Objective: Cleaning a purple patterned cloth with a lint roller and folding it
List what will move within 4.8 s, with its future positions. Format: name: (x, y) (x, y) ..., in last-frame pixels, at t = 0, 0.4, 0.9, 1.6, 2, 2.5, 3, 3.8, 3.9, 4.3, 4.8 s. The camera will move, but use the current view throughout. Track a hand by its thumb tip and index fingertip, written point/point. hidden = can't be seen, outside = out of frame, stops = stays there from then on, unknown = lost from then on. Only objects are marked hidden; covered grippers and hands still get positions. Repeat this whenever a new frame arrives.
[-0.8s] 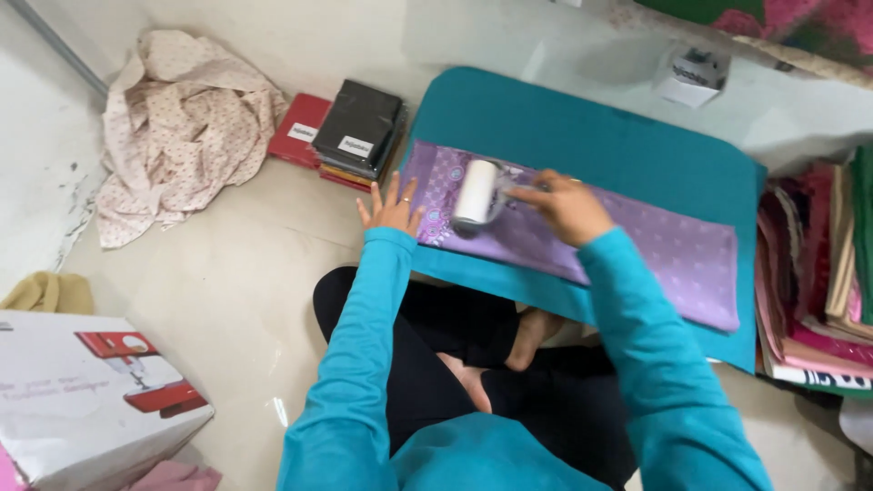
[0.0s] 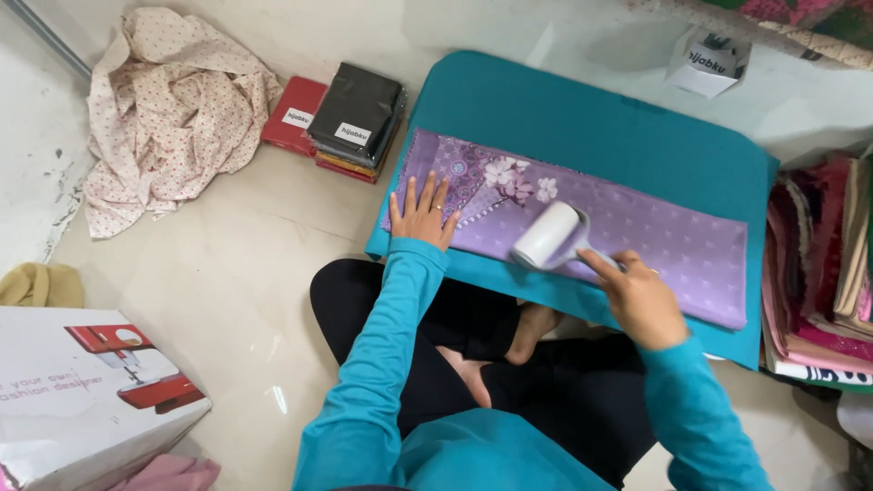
white lint roller with gray handle: (557, 240) (485, 159) (539, 241) (582, 246) (602, 206) (631, 202) (706, 264) (740, 283) (749, 264) (738, 332) (694, 283)
right hand: (601, 280)/(581, 253) (515, 206)/(504, 178) (561, 298)/(555, 261) (588, 298)/(592, 266) (597, 257)/(603, 228) (620, 250)/(632, 224) (685, 308)/(701, 286) (713, 330)/(733, 310) (720, 310)/(741, 290) (747, 394)/(755, 360) (757, 334)/(734, 300)

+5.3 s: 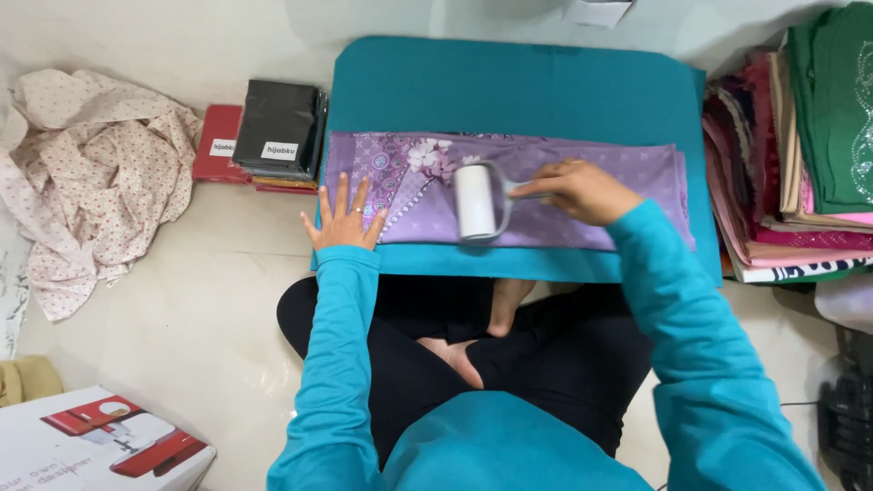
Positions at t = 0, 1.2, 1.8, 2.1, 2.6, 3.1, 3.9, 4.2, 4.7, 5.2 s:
white lint roller with gray handle: (484, 200) (527, 137) (661, 183) (662, 166) (667, 146) outside outside hidden hidden hidden
left hand: (383, 214)/(366, 180) (446, 175)/(440, 140) (424, 166)/(421, 132) (415, 160)/(413, 133) (396, 134)/(394, 126) (390, 131)/(391, 121) (389, 130)/(385, 119) (372, 127)/(379, 125) (366, 143)/(357, 131) (339, 136)/(333, 125)
right hand: (542, 203)/(517, 197) (547, 190)/(539, 160) (656, 239)/(668, 208) (655, 221)/(665, 191) (665, 200)/(673, 170) outside outside (722, 77)/(720, 75) (653, 154)/(660, 143) (698, 153)/(707, 149)

